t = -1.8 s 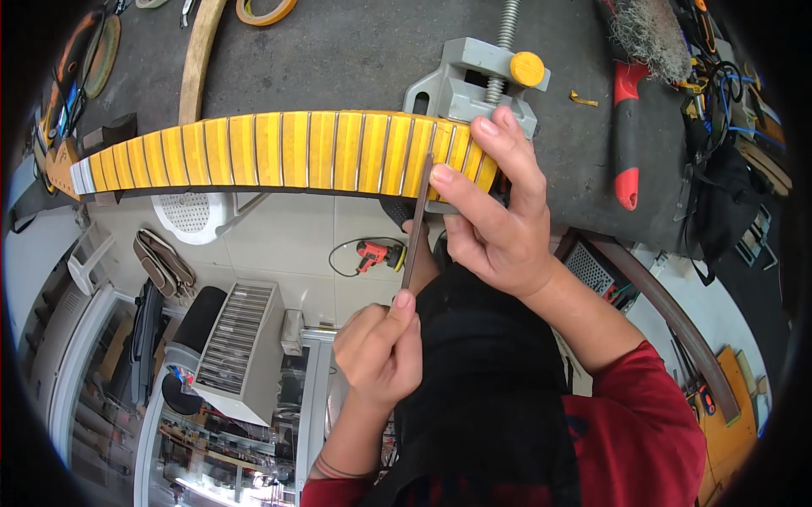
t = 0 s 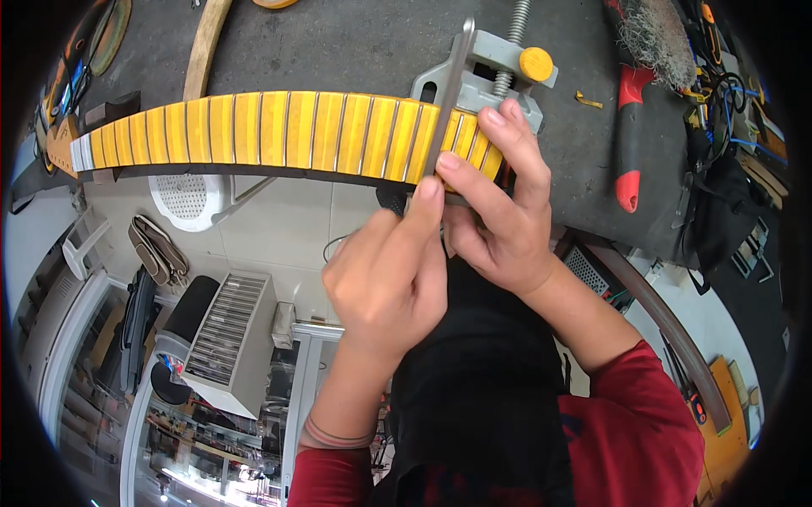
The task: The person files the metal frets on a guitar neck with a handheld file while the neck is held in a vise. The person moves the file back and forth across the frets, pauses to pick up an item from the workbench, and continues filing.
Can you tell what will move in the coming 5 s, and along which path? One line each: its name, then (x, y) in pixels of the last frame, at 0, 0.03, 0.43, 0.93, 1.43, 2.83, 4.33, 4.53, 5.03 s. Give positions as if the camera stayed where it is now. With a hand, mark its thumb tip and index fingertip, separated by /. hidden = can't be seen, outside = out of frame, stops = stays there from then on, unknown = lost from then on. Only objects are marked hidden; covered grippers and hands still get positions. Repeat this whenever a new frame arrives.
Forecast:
metal hand file with amber handle: (443, 127) (440, 139) (431, 152) (417, 215) (417, 205) (437, 129) (422, 186) (425, 185) (404, 239)
left hand: (413, 245)/(423, 211) (406, 250)/(420, 221) (405, 248)/(415, 218) (398, 283)/(406, 259) (400, 275)/(407, 251) (408, 240)/(416, 213) (404, 266)/(407, 244) (403, 267)/(407, 248) (385, 297)/(396, 285)
right hand: (458, 195)/(433, 163) (459, 195)/(434, 165) (458, 194)/(433, 165) (461, 193)/(436, 163) (458, 193)/(431, 165) (470, 196)/(428, 172) (471, 184)/(435, 169) stops

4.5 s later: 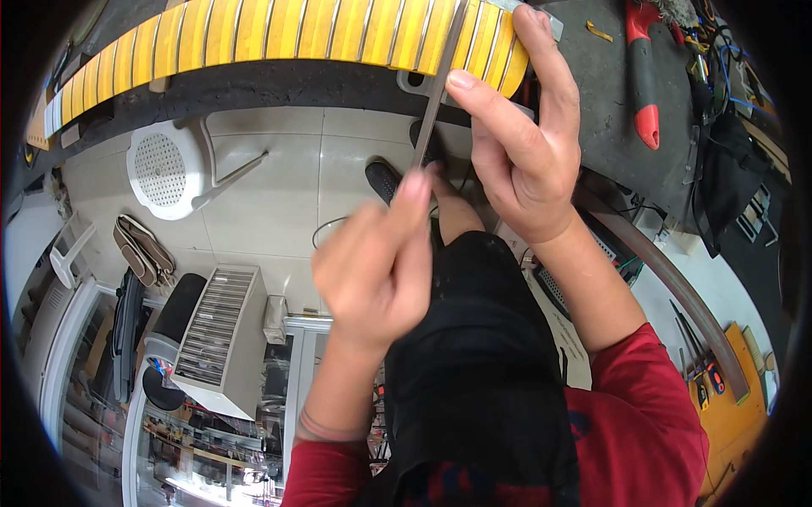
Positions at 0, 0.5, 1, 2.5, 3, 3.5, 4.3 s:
metal hand file with amber handle: (434, 104) (408, 180) (440, 90) (421, 145) (439, 66) (421, 178) (448, 71)
left hand: (409, 211)/(417, 175) (387, 256)/(402, 234) (408, 186)/(424, 150) (399, 231)/(410, 200) (415, 191)/(425, 150) (392, 263)/(407, 240) (419, 194)/(430, 147)
right hand: (490, 109)/(451, 84) (488, 115)/(449, 83) (483, 104)/(447, 81) (485, 106)/(452, 85) (483, 106)/(451, 84) (482, 124)/(447, 83) (481, 131)/(445, 85)

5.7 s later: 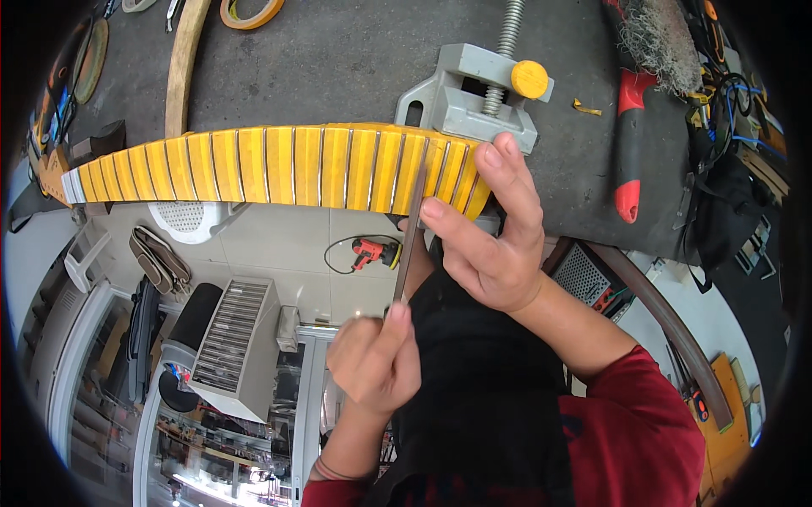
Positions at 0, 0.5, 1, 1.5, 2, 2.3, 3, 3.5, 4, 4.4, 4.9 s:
metal hand file with amber handle: (410, 241) (428, 160) (423, 129) (411, 196) (418, 195) (420, 132) (406, 216) (425, 149) (346, 163) (398, 187) (390, 210)
left hand: (397, 304)/(405, 284) (412, 268)/(417, 235) (404, 247)/(402, 206) (397, 293)/(382, 251) (401, 288)/(392, 266) (411, 256)/(404, 223) (399, 289)/(399, 265) (412, 256)/(408, 221) (364, 287)/(320, 232) (389, 297)/(356, 249) (385, 313)/(356, 266)
right hand: (442, 220)/(421, 205) (447, 220)/(420, 204) (451, 217)/(420, 199) (469, 204)/(426, 193) (463, 207)/(421, 190) (469, 205)/(424, 191) (465, 206)/(423, 192) (452, 219)/(420, 200) (450, 221)/(441, 200) (461, 212)/(452, 189) (462, 207)/(464, 181)

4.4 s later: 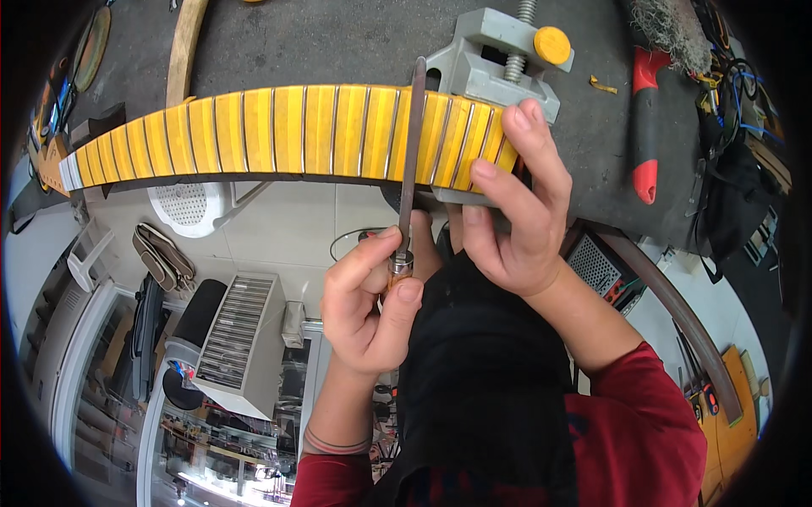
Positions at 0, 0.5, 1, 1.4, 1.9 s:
metal hand file with amber handle: (411, 165) (402, 190) (418, 206) (418, 220) (435, 164)
left hand: (402, 284)/(366, 231) (397, 301)/(366, 251) (411, 289)/(403, 257) (406, 303)/(398, 278) (422, 268)/(418, 233)
right hand: (477, 191)/(472, 162) (479, 186)/(485, 151) (488, 182)/(443, 176) (482, 183)/(439, 173) (470, 190)/(435, 174)

